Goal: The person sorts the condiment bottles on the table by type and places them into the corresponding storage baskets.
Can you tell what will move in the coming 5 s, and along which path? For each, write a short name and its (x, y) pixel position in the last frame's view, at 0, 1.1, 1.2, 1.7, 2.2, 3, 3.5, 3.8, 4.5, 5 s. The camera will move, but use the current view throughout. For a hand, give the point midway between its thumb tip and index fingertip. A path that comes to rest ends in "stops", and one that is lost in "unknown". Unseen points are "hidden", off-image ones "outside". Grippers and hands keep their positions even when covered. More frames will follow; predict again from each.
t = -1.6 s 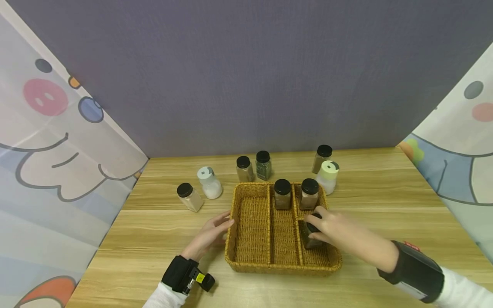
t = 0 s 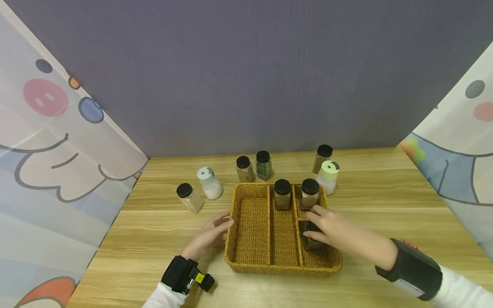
white shaker with pale green lid: (328, 177) (328, 177) (328, 177) (327, 178) (327, 178) (327, 179) (327, 179) (327, 179) (329, 172) (332, 161)
right hand: (305, 231) (320, 176) (322, 173) (325, 169) (324, 169) (325, 171) (323, 172) (323, 173) (328, 163) (330, 153)

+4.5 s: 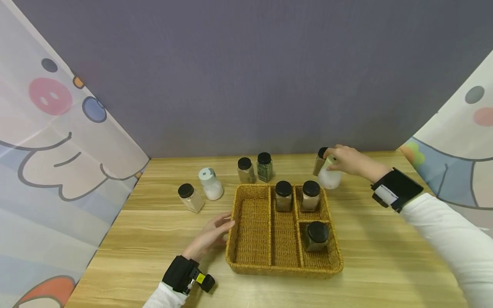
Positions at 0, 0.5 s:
white shaker with pale green lid: (330, 174) (333, 163)
right hand: (329, 165) (331, 155)

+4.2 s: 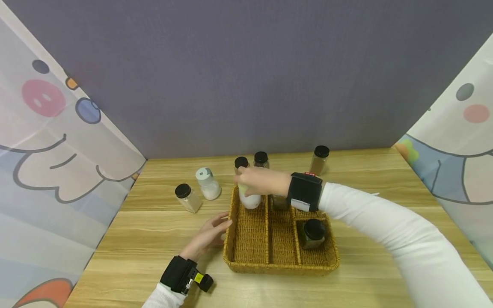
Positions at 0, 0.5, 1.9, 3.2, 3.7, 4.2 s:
right hand: (237, 192) (238, 197) (241, 203) (240, 194) (251, 181) (267, 169)

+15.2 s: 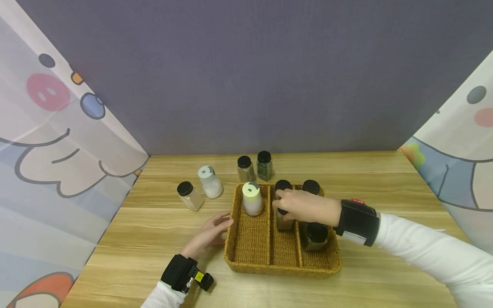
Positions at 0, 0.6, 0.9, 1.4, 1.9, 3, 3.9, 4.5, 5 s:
right hand: (283, 221) (283, 223) (282, 222) (279, 222) (278, 220) (281, 205) (311, 198) (325, 198) (330, 206)

